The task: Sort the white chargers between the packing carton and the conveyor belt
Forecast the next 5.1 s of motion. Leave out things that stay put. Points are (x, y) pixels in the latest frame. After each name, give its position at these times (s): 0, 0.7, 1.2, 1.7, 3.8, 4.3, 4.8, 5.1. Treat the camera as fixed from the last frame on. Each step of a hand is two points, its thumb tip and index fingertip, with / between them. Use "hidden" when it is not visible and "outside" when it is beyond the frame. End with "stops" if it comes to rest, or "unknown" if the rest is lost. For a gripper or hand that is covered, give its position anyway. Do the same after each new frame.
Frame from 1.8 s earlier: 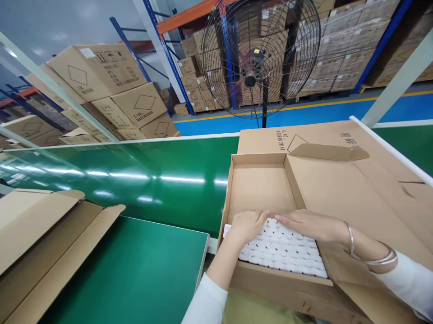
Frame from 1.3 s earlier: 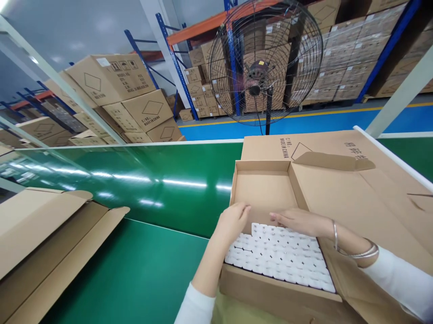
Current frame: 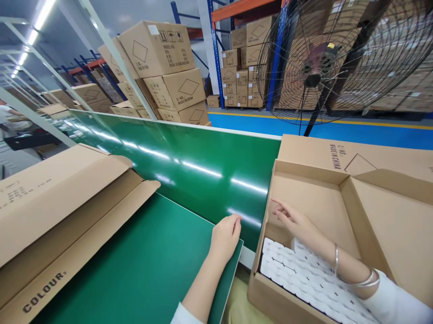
left hand: (236, 220)/(243, 222) (246, 218)/(252, 219) (264, 213)/(267, 220) (266, 214)/(269, 214) (265, 207)/(262, 212) (270, 215)/(263, 216) (268, 202)/(267, 209) (264, 211)/(261, 217)

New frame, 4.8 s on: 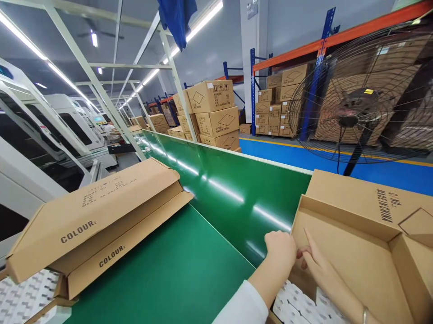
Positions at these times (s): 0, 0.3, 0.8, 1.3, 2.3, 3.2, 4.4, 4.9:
left hand: (290, 237)/(288, 245) (285, 245)/(281, 251) (259, 249)/(266, 253) (275, 269)/(272, 289) (301, 319)/(278, 310) outside/(280, 316) outside/(281, 314) outside
right hand: (306, 249)/(306, 228) (303, 251)/(302, 230) (296, 253)/(291, 233) (286, 271)/(284, 278) (295, 316)/(296, 316) (293, 302)/outside (292, 297)/outside (292, 288)/(283, 284)

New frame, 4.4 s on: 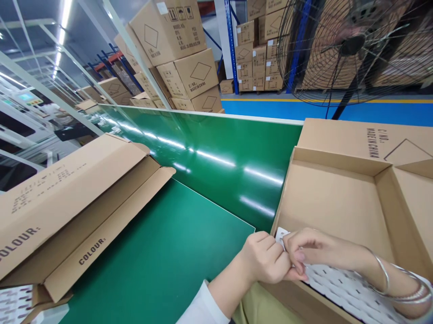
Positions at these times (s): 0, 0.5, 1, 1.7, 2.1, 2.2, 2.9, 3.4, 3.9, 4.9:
left hand: (313, 277)/(279, 264) (331, 318)/(299, 276) (324, 309)/(300, 278) (285, 260)/(290, 270) (284, 256)/(289, 268) (284, 256)/(289, 268) (285, 258)/(289, 270) (288, 261)/(291, 270) (289, 260)/(292, 267) (295, 274)/(297, 282)
right hand: (294, 255)/(304, 274) (292, 245)/(281, 241) (297, 247)/(296, 250) (286, 228)/(279, 226) (288, 235)/(275, 231) (289, 235)/(276, 231) (287, 232)/(276, 230) (288, 231)/(279, 231) (286, 230)/(276, 226) (288, 239)/(289, 238)

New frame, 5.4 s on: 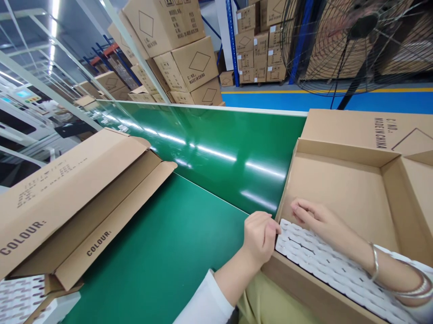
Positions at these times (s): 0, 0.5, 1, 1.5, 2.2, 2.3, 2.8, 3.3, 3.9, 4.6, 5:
left hand: (269, 222)/(282, 237) (269, 210)/(280, 225) (269, 209)/(281, 224) (269, 210)/(281, 225) (269, 210)/(281, 225) (270, 209)/(281, 224) (284, 220)/(289, 223) (291, 224)/(289, 225) (294, 223)/(292, 233) (293, 221)/(294, 234) (295, 224)/(298, 234)
right hand: (291, 204)/(301, 222) (286, 215)/(293, 230) (285, 216)/(291, 231) (285, 220)/(292, 235) (291, 217)/(282, 228) (296, 214)/(283, 221) (308, 206)/(315, 225) (299, 217)/(311, 236) (299, 221)/(312, 239) (299, 227)/(308, 239) (307, 236)/(304, 239)

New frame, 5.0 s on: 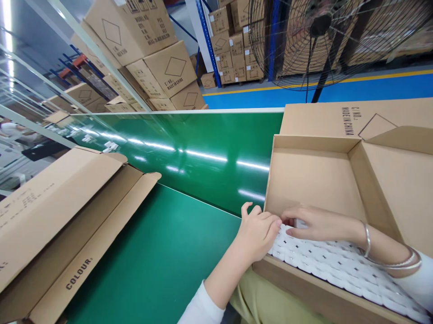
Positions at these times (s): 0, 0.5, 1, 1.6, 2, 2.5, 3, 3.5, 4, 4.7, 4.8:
small white charger: (298, 226) (298, 226) (298, 226) (298, 226) (298, 226) (297, 225) (290, 234) (296, 228) (295, 225) (296, 228) (294, 224)
left hand: (276, 220)/(281, 228) (276, 218)/(283, 227) (275, 217)/(282, 229) (276, 218)/(280, 229) (277, 218)/(280, 229) (266, 214)/(279, 215) (270, 217)/(273, 221) (269, 219)/(271, 221) (270, 219)/(271, 219) (264, 213)/(277, 217) (264, 214)/(278, 218)
right hand: (288, 229)/(286, 233) (287, 228)/(284, 231) (286, 228)/(285, 232) (282, 225)/(279, 226) (282, 221)/(275, 218) (288, 232)/(271, 215) (283, 222)/(271, 211) (287, 234)/(268, 212) (284, 227)/(270, 212) (286, 230)/(271, 214) (285, 226)/(272, 212)

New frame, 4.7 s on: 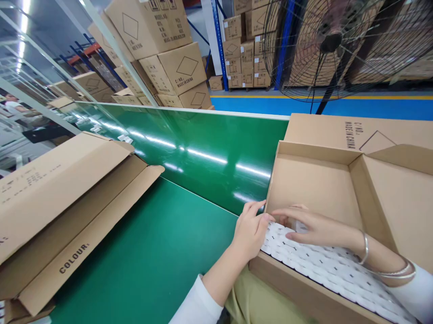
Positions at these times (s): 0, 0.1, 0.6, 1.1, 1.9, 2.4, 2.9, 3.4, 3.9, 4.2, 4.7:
small white charger: (299, 229) (297, 224) (297, 226) (289, 234) (295, 226) (295, 228) (288, 234) (287, 235) (292, 234) (297, 228) (298, 225)
right hand: (287, 232)/(272, 216) (286, 228)/(273, 214) (285, 229)/(273, 215) (285, 230)/(272, 215) (285, 229)/(272, 213) (285, 229)/(273, 214) (283, 229)/(272, 215) (287, 223)/(273, 217) (287, 222)/(274, 219) (289, 233)/(273, 219) (286, 229)/(275, 215)

